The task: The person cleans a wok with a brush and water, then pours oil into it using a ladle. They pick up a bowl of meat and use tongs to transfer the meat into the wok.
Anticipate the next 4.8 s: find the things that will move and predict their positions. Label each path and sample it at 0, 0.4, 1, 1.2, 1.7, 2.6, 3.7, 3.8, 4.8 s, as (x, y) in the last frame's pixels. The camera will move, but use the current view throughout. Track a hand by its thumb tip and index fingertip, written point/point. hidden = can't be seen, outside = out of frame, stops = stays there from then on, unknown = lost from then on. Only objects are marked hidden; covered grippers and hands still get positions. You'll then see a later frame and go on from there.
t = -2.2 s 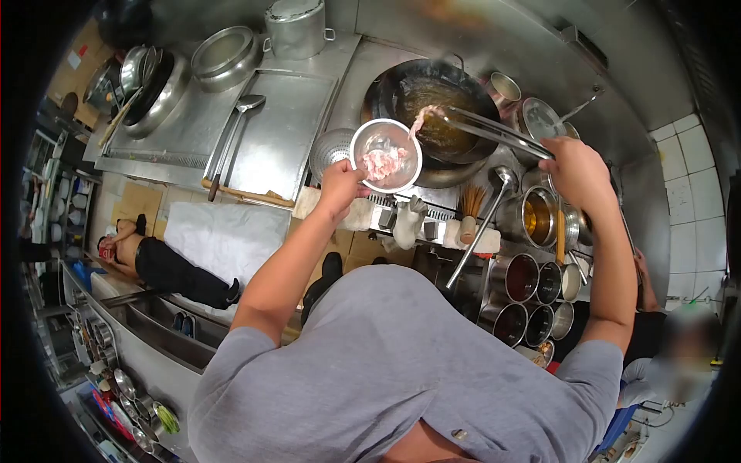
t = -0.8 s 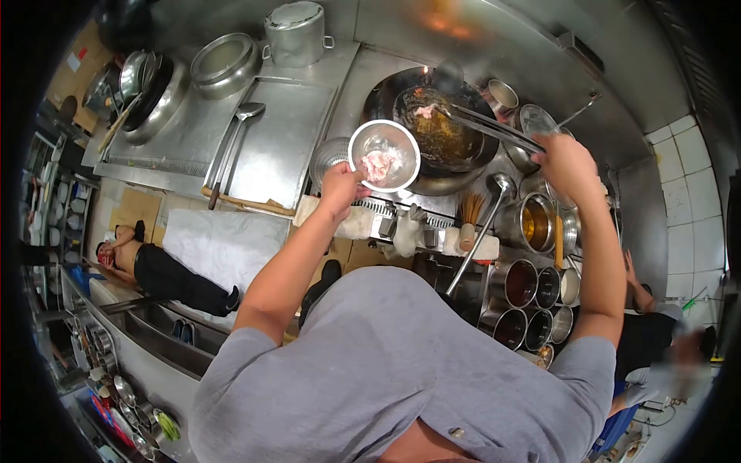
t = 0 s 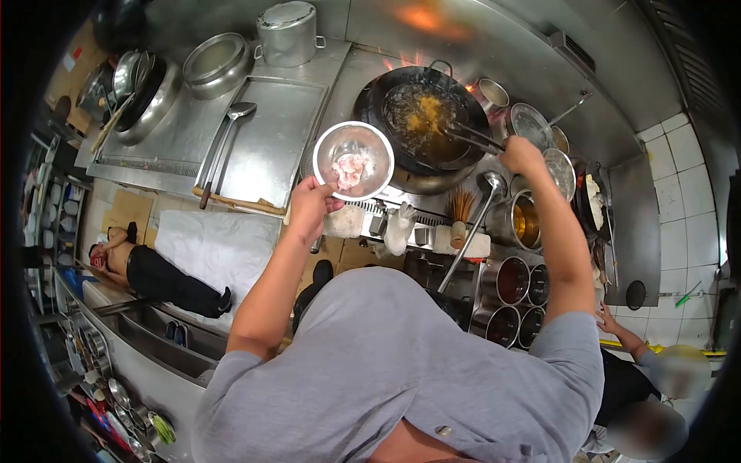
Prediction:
small steel bowl: (353, 161) (348, 166) (347, 166) (344, 168) (340, 166) (330, 163) (336, 165) (336, 165) (351, 169)
long metal tongs: (476, 138) (470, 140) (477, 122) (461, 123) (464, 113) (452, 116) (455, 120) (460, 122) (473, 177)
long raw meat slice: (348, 171) (343, 175) (342, 175) (341, 177) (336, 176) (329, 171) (332, 173) (332, 175) (349, 177)
left hand: (333, 182)/(332, 182) (328, 188)/(326, 189) (328, 189)/(327, 189) (326, 190)/(325, 189) (322, 189)/(321, 188) (313, 186)/(311, 188) (318, 189)/(316, 189) (318, 189)/(315, 189) (334, 188)/(331, 189)
right hand: (503, 157)/(509, 150) (494, 157)/(496, 153) (502, 145)/(507, 142) (484, 143)/(491, 139) (489, 134)/(496, 129) (480, 132)/(485, 128) (484, 142)/(488, 133) (486, 147)/(491, 139) (486, 218)/(492, 206)

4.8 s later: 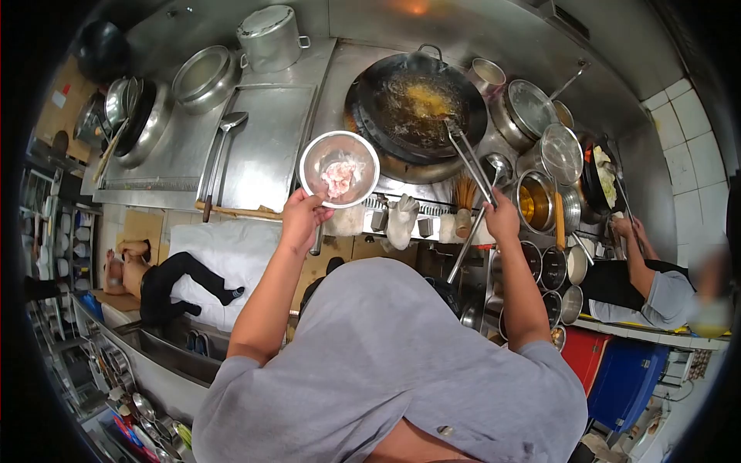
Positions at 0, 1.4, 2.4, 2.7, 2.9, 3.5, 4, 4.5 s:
small steel bowl: (339, 169) (363, 130) (336, 167) (333, 167) (335, 158) (362, 151) (367, 131) (371, 121)
long metal tongs: (471, 162) (456, 150) (451, 113) (454, 105) (439, 126) (466, 140) (463, 120) (471, 137)
small raw meat piece: hidden (343, 138) (405, 98) (405, 103) hidden hidden hidden hidden
long raw meat slice: (338, 177) (351, 140) (336, 178) (330, 178) (330, 166) (370, 146) (378, 118) (367, 132)
left hand: (323, 190)/(321, 192) (335, 150)/(328, 150) (321, 183)/(318, 186) (317, 188)/(315, 190) (319, 181)/(313, 186) (344, 171)/(342, 172) (353, 152)/(351, 149) (357, 141)/(356, 137)
right hand: (488, 204)/(494, 191) (534, 193)/(528, 165) (489, 136)/(489, 124) (493, 133)/(497, 117) (505, 158)/(499, 131) (527, 176)/(522, 151) (516, 160)/(515, 138) (532, 174)/(529, 144)

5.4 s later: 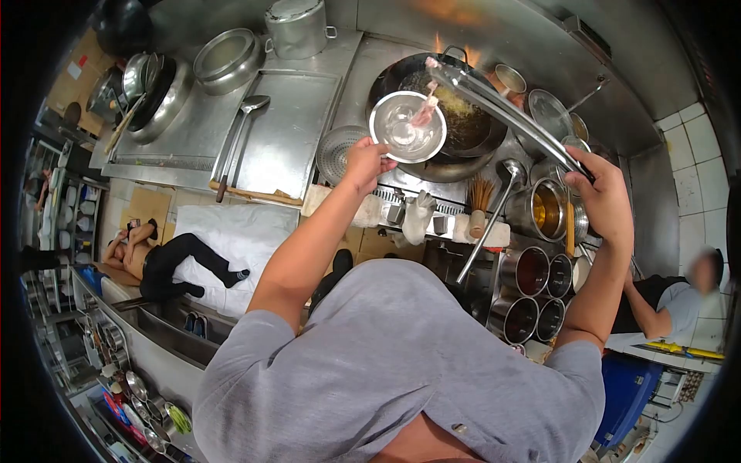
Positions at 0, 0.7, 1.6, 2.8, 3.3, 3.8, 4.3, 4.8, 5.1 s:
small steel bowl: (408, 127) (419, 115) (416, 117) (398, 123) (372, 144) (363, 145) (376, 150) (355, 146) (357, 146)
long metal tongs: (509, 113) (532, 100) (504, 144) (527, 93) (500, 106) (512, 132) (490, 156) (451, 166) (454, 177)
long raw meat slice: (427, 104) (448, 83) (412, 124) (440, 68) (449, 91) stops
left hand: (389, 147)/(387, 144) (403, 133)/(401, 130) (397, 136)/(393, 138) (382, 143)/(380, 139) (357, 164)/(357, 159) (348, 167)/(348, 163) (358, 172)/(357, 168) (339, 169)/(331, 176) (339, 169)/(333, 177)
right hand: (572, 178)/(569, 149) (585, 172)/(585, 147) (557, 191)/(557, 161) (579, 160)/(581, 136) (535, 136)/(538, 124) (528, 167)/(536, 158) (501, 198)/(508, 186) (502, 206)/(502, 182) (502, 215)/(502, 190)

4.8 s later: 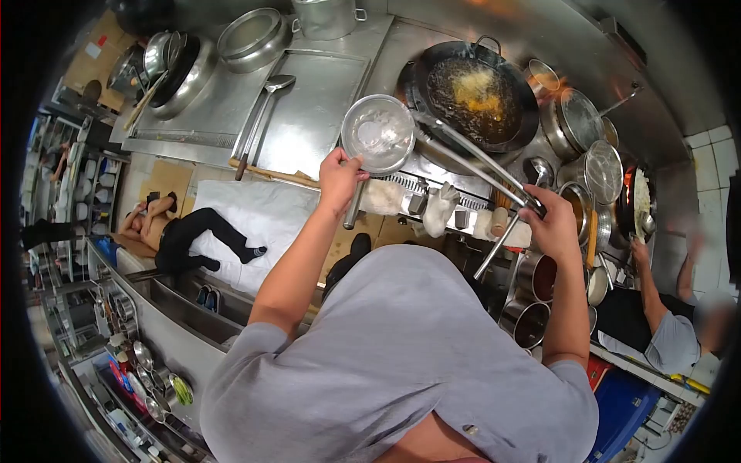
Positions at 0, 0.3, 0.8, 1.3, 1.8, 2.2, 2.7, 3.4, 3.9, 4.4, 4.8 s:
small steel bowl: (379, 133) (380, 133) (400, 137) (389, 138) (390, 146) (384, 156) (348, 197) (260, 302) (262, 371) (288, 397) (247, 435)
long metal tongs: (477, 162) (480, 174) (462, 174) (510, 165) (507, 169) (508, 169) (448, 143) (306, 146) hidden hidden hidden
left hand: (360, 156)/(352, 162) (361, 155)/(353, 164) (381, 158)/(371, 166) (371, 160)/(362, 168) (374, 167)/(366, 174) (370, 180)/(363, 185) (340, 228)/(337, 235) (260, 341)/(262, 348) (269, 401)/(273, 403) (297, 414)/(300, 413) (287, 434)/(278, 422)
right hand: (526, 210)/(529, 185) (525, 221)/(528, 193) (511, 222)/(512, 196) (532, 208)/(538, 192) (514, 213)/(525, 199) (512, 215)/(525, 203) (457, 212)/(467, 191) (304, 180)/(314, 163) (226, 321)/(218, 312) (235, 370)/(232, 371) (236, 371)/(235, 372)

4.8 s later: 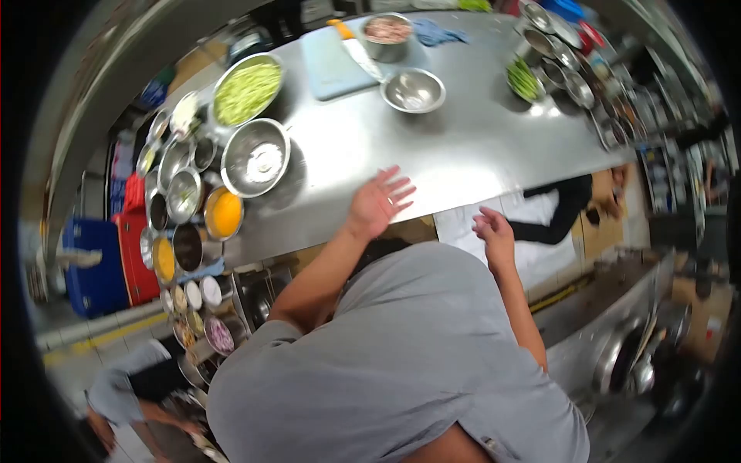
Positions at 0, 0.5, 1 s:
left hand: (380, 172)/(398, 169) (462, 183)/(470, 187) (498, 379)/(489, 388)
right hand: (479, 222)/(480, 210) (473, 277)/(482, 268) (448, 385)/(454, 387)

